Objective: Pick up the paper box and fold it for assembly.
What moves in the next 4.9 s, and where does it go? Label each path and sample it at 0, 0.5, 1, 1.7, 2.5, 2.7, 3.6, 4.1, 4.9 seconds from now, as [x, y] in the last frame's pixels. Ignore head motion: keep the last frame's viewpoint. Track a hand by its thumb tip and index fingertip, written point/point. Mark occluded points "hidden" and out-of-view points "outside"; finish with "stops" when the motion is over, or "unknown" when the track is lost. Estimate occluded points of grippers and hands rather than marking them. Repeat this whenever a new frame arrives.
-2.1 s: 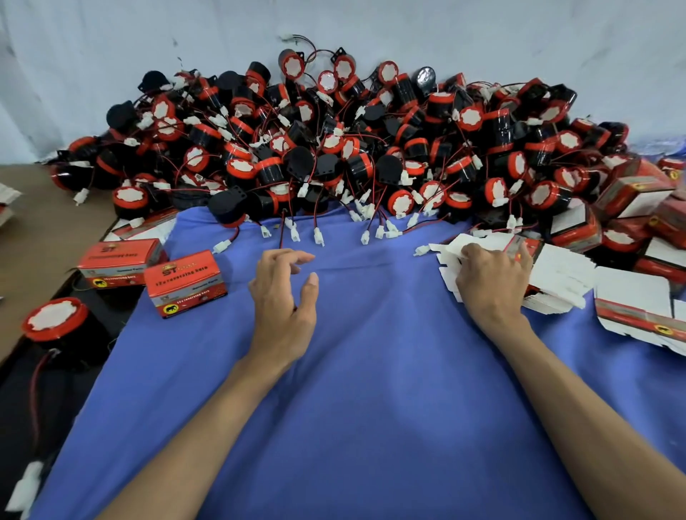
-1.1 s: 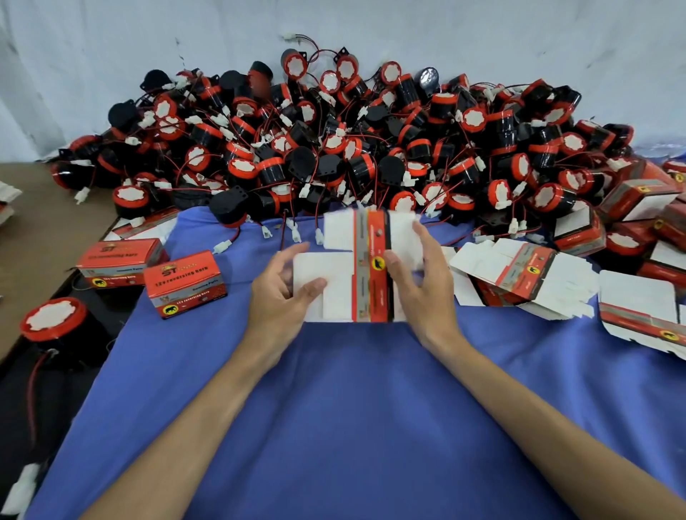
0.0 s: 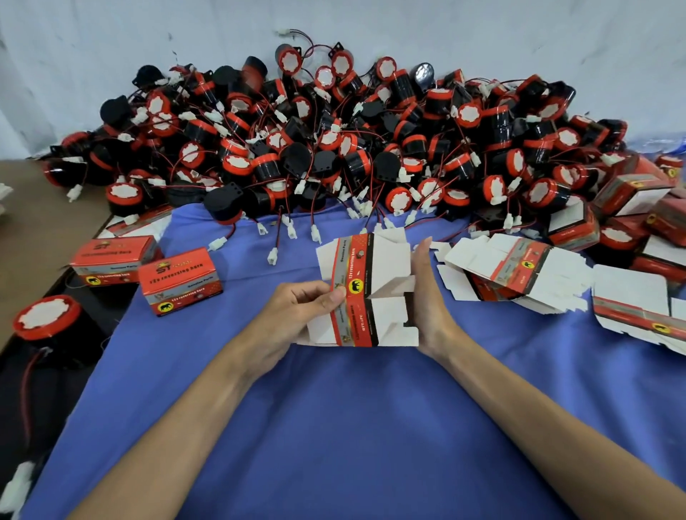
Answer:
red and white paper box: [359, 292] [338, 291] [347, 288] [335, 285] [324, 289] [330, 296] [349, 299] [349, 302] [341, 303]
left hand: [345, 292]/[352, 306] [316, 267]/[338, 279] [376, 318]/[341, 252] [308, 266]/[318, 249] [304, 263]/[300, 257] [323, 275]/[309, 251] [343, 284]/[336, 262] [338, 289]/[342, 274] [323, 281]/[334, 265]
right hand: [415, 241]/[361, 249] [375, 293]/[350, 254] [372, 297]/[348, 274] [343, 274]/[343, 258] [343, 273]/[334, 233] [337, 279]/[335, 234] [362, 286]/[349, 254] [367, 288]/[361, 255] [370, 279]/[363, 249]

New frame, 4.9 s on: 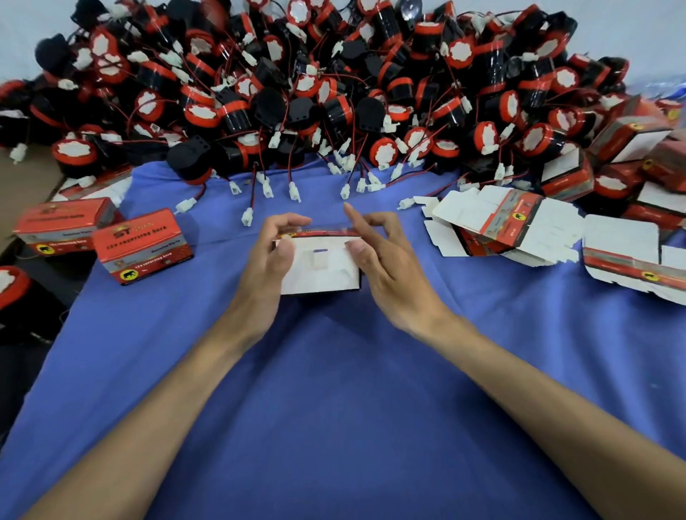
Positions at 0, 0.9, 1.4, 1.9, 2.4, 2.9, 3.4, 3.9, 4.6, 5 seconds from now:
red and white paper box: [319, 262] [317, 265] [321, 262] [326, 261] [313, 229] [335, 246] [332, 254] [328, 261] [328, 262] [317, 249]
left hand: [294, 235]/[311, 221] [320, 259]/[311, 224] [324, 257]/[314, 220] [321, 265]/[315, 218] [286, 217]/[307, 207] [336, 277]/[316, 218] [317, 240]/[306, 227] [312, 240]/[310, 218] [329, 259]/[309, 226] [307, 247]/[297, 222]
right hand: [351, 235]/[343, 203] [351, 256]/[344, 219] [330, 261]/[344, 215] [335, 255]/[349, 216] [347, 259]/[347, 201] [337, 255]/[344, 222] [350, 244]/[347, 232] [345, 250]/[356, 222] [322, 260]/[348, 211] [355, 224]/[329, 226]

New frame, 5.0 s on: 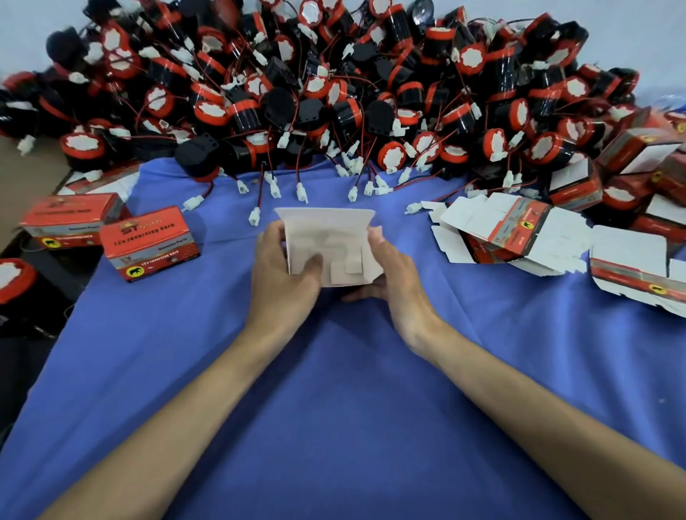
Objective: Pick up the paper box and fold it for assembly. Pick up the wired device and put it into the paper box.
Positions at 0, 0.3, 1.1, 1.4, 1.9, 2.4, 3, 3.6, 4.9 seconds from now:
red and white paper box: [330, 252] [314, 239] [300, 221] stops
black and red wired buzzer: hidden hidden hidden [361, 233] [351, 268] [282, 219] [268, 225] [297, 218] [308, 208]
left hand: [316, 249]/[307, 223] [269, 213]/[257, 201] [301, 230]/[240, 177] [316, 229]/[285, 191] [378, 298]/[355, 243] [275, 205]/[303, 221] [251, 212]/[290, 213] [321, 229]/[290, 196] [331, 236]/[302, 198]
right hand: [366, 227]/[338, 228] [374, 227]/[343, 238] [390, 203]/[379, 198] [375, 102]/[390, 118] [377, 86]/[389, 81] [297, 200]/[287, 191] [299, 243]/[304, 249] [332, 222]/[293, 212] [304, 221]/[287, 202]

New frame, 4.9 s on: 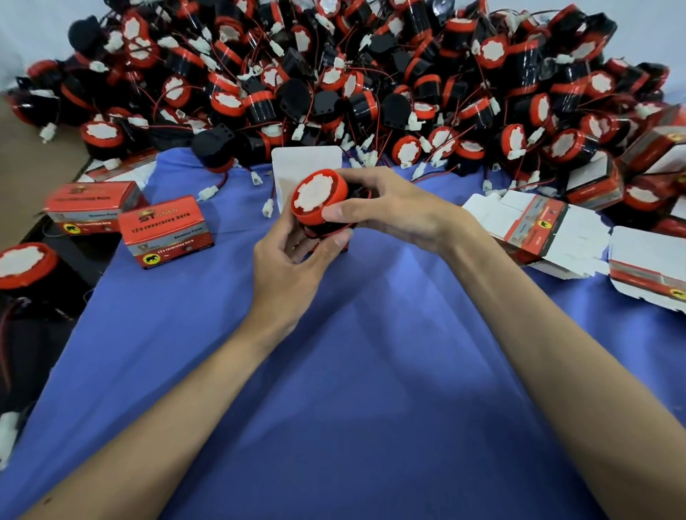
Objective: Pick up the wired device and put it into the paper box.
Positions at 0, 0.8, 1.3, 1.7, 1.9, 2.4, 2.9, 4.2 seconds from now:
black and red wired buzzer: [323, 202] [330, 212] [334, 206] [332, 175] [316, 190] [318, 211] [317, 216] [315, 219]
left hand: [344, 231]/[316, 192] [342, 234]/[290, 177] [336, 237]/[283, 169] [328, 232]/[275, 175] [320, 241]/[290, 184] stops
right hand: [318, 214]/[302, 195] [311, 255]/[291, 176] [309, 223]/[281, 176] [309, 191]/[292, 133] [307, 206]/[302, 174] [304, 232]/[292, 189] [342, 201]/[324, 205] [331, 234]/[331, 232]

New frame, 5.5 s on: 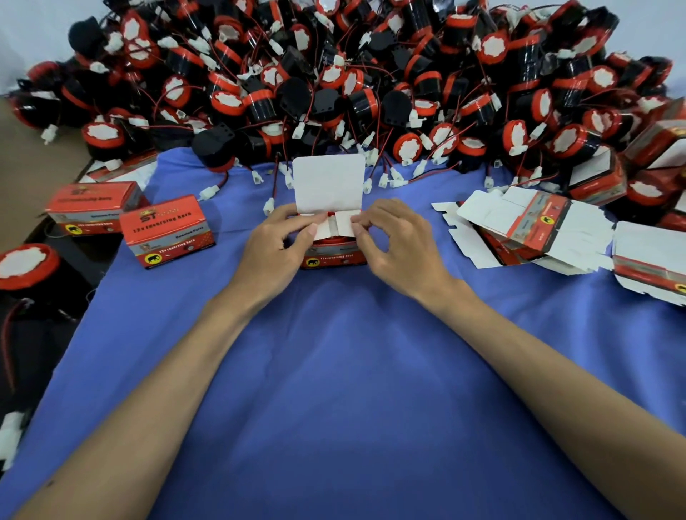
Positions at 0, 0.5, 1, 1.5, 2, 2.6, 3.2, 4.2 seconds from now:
red and white paper box: [331, 234] [336, 243] [335, 242] [339, 245] [337, 246] [342, 248] [343, 250] [350, 240]
left hand: [311, 222]/[323, 210] [324, 228]/[334, 210] [323, 225]/[336, 207] [326, 234]/[336, 210] [325, 241]/[333, 219] [330, 244]/[344, 217] [330, 251]/[334, 221] [342, 256]/[334, 220]
right hand: [362, 222]/[362, 228] [366, 199]/[354, 211] [355, 216]/[349, 202] [354, 223]/[356, 206] [357, 235]/[354, 223] [357, 240]/[356, 221] [362, 239]/[357, 223] [372, 229]/[365, 218]

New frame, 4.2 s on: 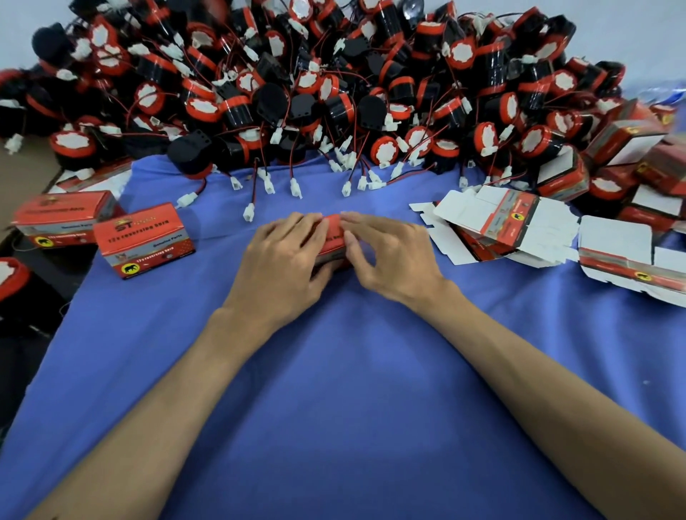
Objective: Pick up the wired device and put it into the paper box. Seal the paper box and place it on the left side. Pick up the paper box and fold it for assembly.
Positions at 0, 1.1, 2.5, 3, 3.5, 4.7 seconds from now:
red and white paper box: [330, 242] [200, 236] stops
red and white paper box: [509, 218] [347, 198] [326, 238] [333, 230] [330, 248] [298, 242]
left hand: [324, 259]/[315, 224] [292, 229]/[300, 208] [303, 222]/[322, 235] [329, 239]/[291, 200] [360, 296]/[326, 211] [268, 219]/[282, 205]
right hand: [352, 231]/[345, 221] [330, 226]/[328, 191] [351, 226]/[349, 193] [365, 239]/[351, 216] [350, 261]/[339, 191] [329, 234]/[312, 197]

